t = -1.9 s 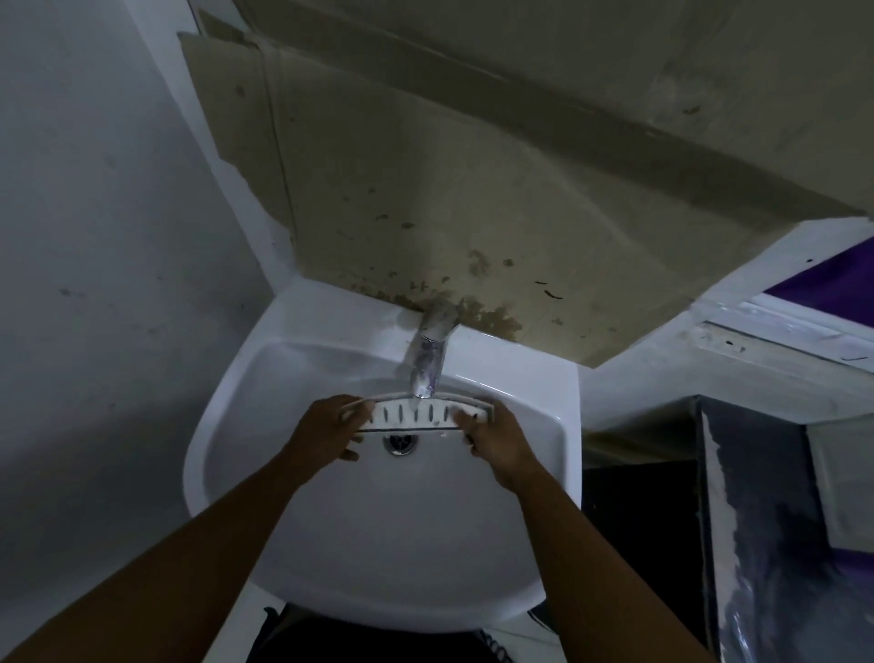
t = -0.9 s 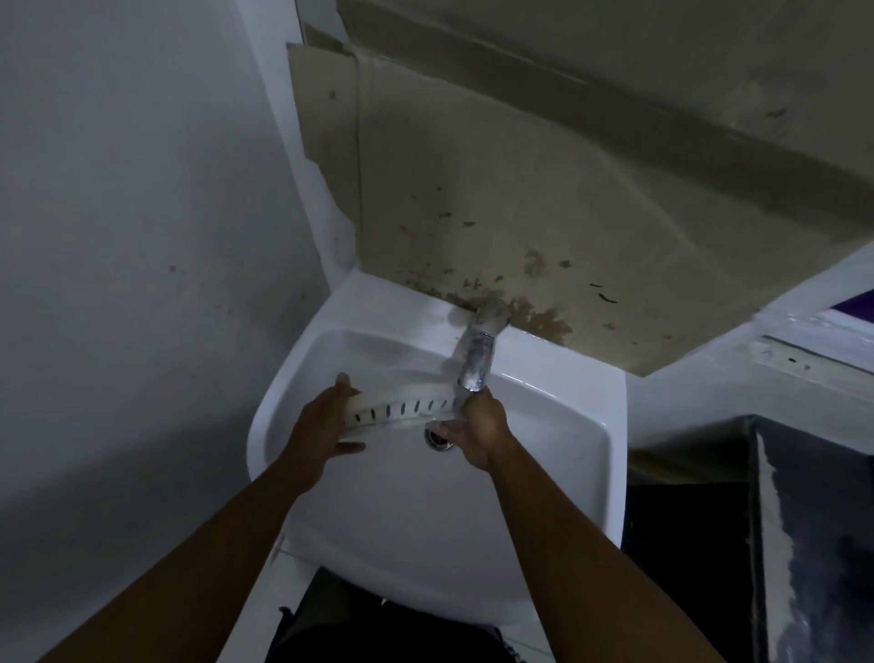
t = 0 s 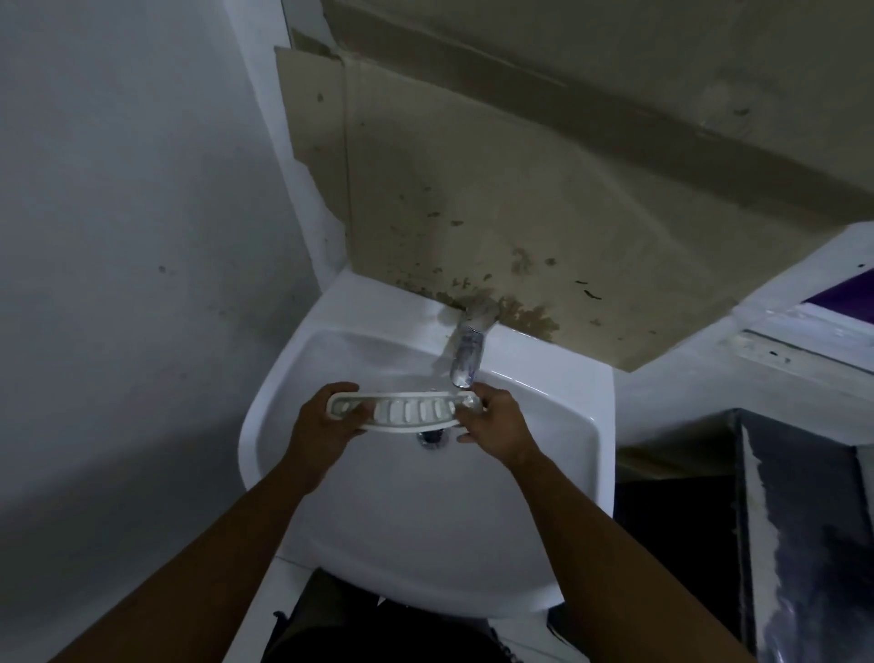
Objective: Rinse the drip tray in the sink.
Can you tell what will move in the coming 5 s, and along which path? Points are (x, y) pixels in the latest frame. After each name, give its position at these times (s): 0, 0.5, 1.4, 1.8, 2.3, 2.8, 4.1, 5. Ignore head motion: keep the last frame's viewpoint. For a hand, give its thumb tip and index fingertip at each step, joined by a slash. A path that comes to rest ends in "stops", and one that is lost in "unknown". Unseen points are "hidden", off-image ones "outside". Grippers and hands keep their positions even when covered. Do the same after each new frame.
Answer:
white slotted drip tray: (406, 410) (405, 410) (402, 409) (431, 413) (475, 406) (478, 405) (499, 416) (395, 408)
left hand: (369, 408)/(360, 392) (381, 399)/(373, 378) (378, 422)/(363, 401) (412, 416)/(410, 412) (460, 399)/(446, 406) (477, 411)/(446, 418) (453, 380)/(449, 417) (351, 373)/(350, 393)
right hand: (453, 406)/(451, 395) (452, 416)/(443, 401) (452, 399)/(446, 396) (446, 408)/(454, 409) (464, 402)/(497, 406) (512, 382)/(507, 395) (564, 385)/(543, 431) (451, 415)/(461, 410)

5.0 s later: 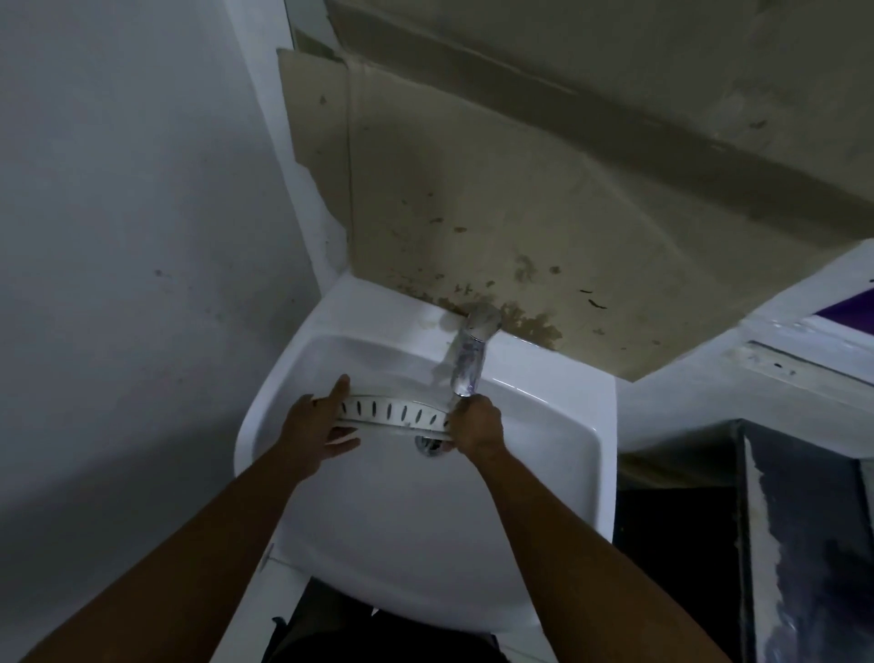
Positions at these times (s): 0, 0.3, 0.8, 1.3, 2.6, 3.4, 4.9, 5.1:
white slotted drip tray: (393, 414) (428, 425) (466, 442) (442, 418) (436, 420) (430, 444) (418, 451) (423, 464)
left hand: (349, 379)/(347, 398) (393, 380)/(388, 408) (474, 414)/(465, 382) (422, 439)/(414, 418) (364, 402)/(373, 412) (362, 417)/(360, 418) (354, 416)/(359, 426) (357, 436)/(358, 430)
right hand: (450, 422)/(460, 416) (503, 408)/(506, 416) (478, 325)/(478, 327) (475, 337)/(478, 319) (521, 419)/(506, 432) (516, 452)/(494, 472) (503, 467)/(494, 475) (495, 492)/(492, 480)

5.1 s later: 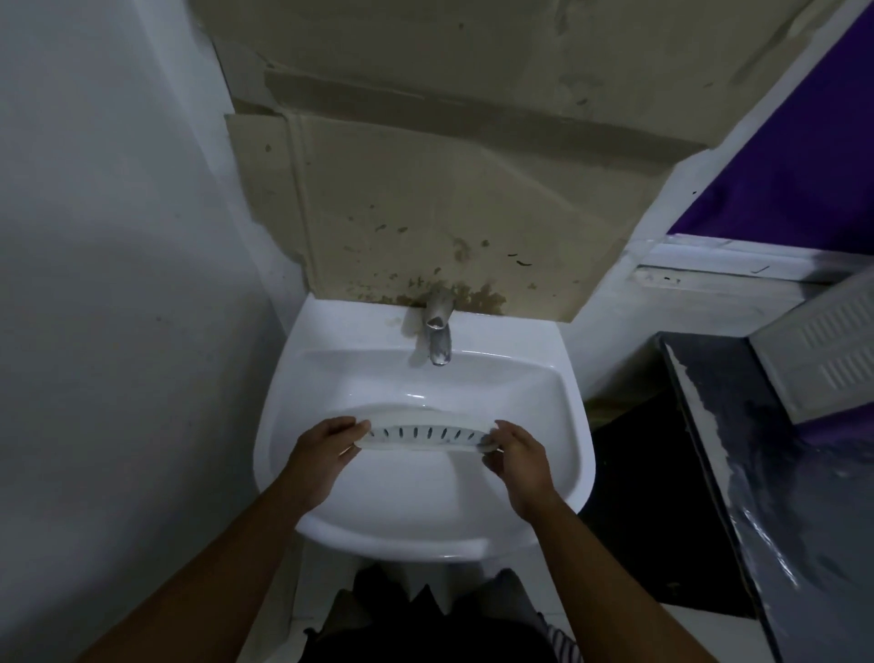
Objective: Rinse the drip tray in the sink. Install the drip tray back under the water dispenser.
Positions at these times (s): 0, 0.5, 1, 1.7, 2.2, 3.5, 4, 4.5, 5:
white slotted drip tray: (427, 432) (492, 441) (758, 563) outside outside outside outside outside (873, 447)
left hand: (365, 424)/(363, 423) (422, 437)/(427, 423) (687, 544)/(685, 522) outside outside outside outside outside outside
right hand: (493, 437)/(487, 429) (561, 469)/(565, 448) (873, 630)/outside outside outside outside outside outside outside

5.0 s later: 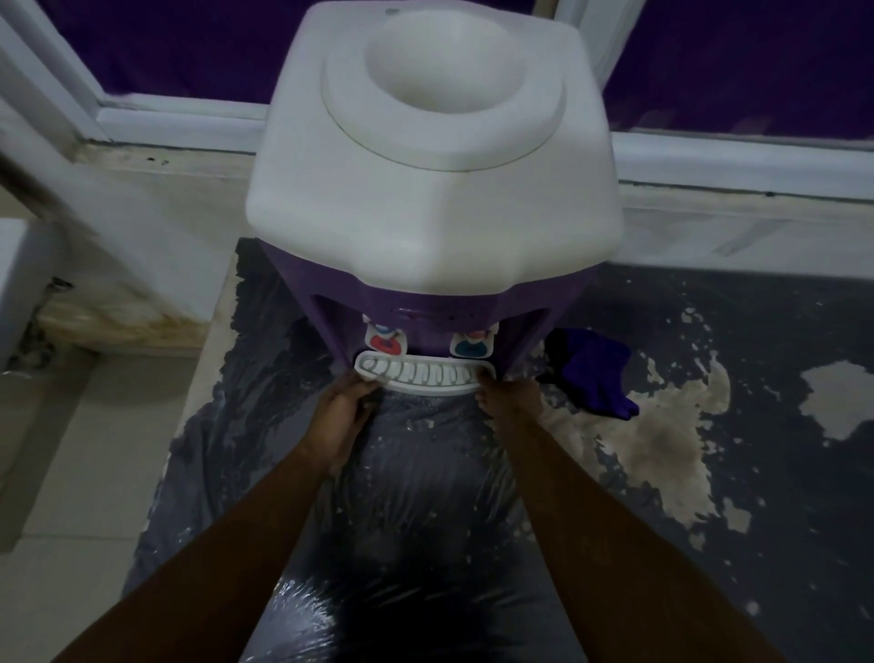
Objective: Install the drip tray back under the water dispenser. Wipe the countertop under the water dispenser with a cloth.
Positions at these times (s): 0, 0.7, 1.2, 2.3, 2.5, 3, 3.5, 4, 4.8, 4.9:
purple and black cloth: (591, 370) (593, 365) (582, 372) (567, 443) (569, 456) (335, 506) (402, 521) (537, 510) (348, 427) (386, 426)
left hand: (381, 382)/(391, 365) (453, 416)/(459, 401) (459, 423)/(466, 403) (406, 455)/(419, 435) (390, 461)/(402, 445) (315, 479)/(329, 458) (313, 510)/(327, 482) (318, 483)/(331, 463) (267, 438)/(273, 412) (264, 439)/(271, 413)
right hand: (477, 363)/(496, 382) (553, 370)/(561, 356) (548, 380)/(568, 352) (527, 466)/(568, 429) (538, 480)/(566, 448) (276, 588)/(299, 529) (359, 577)/(407, 536) (514, 536)/(544, 506) (342, 476)/(358, 432) (373, 479)/(397, 434)

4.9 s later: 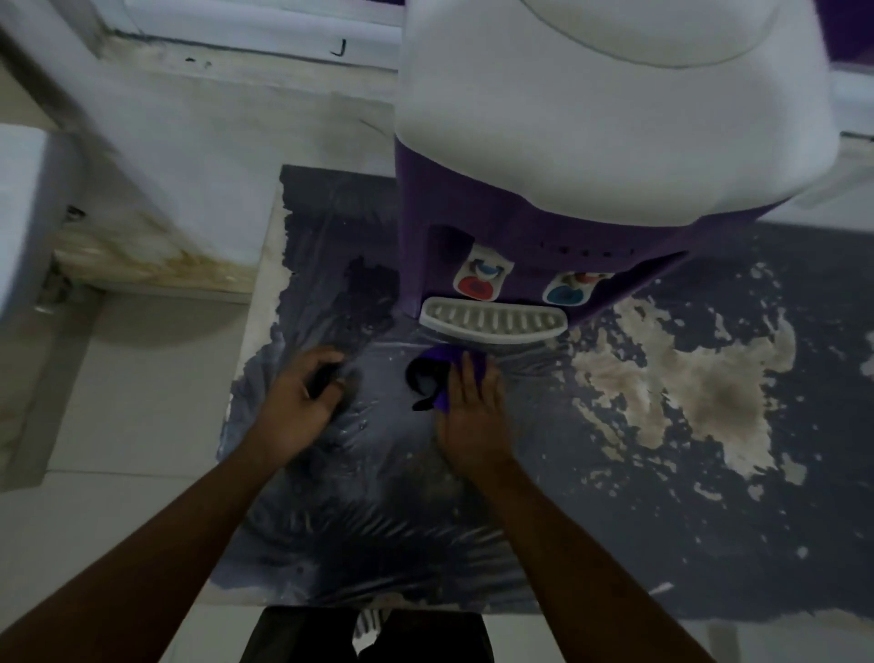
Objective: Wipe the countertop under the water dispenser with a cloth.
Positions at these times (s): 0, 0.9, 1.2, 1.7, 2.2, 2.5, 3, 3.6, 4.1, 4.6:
purple and black cloth: (444, 375) (271, 389) (272, 480) (394, 414) (399, 517) (593, 545) (597, 428) (585, 385) (595, 442) (636, 451)
left hand: (339, 383)/(344, 357) (227, 425)/(232, 398) (233, 449)/(239, 422) (247, 472)/(257, 446) (334, 470)/(348, 444) (421, 471)/(434, 452) (520, 422)/(533, 404) (547, 392)/(555, 373) (590, 417)/(556, 403) (615, 413)/(628, 402)
right hand: (438, 426)/(460, 382) (260, 440)/(262, 386) (306, 517)/(282, 478) (357, 446)/(392, 409) (392, 598)/(406, 531) (566, 574)/(597, 544) (583, 464)/(612, 419) (557, 423)/(568, 368) (586, 473)/(594, 422) (643, 438)/(630, 414)

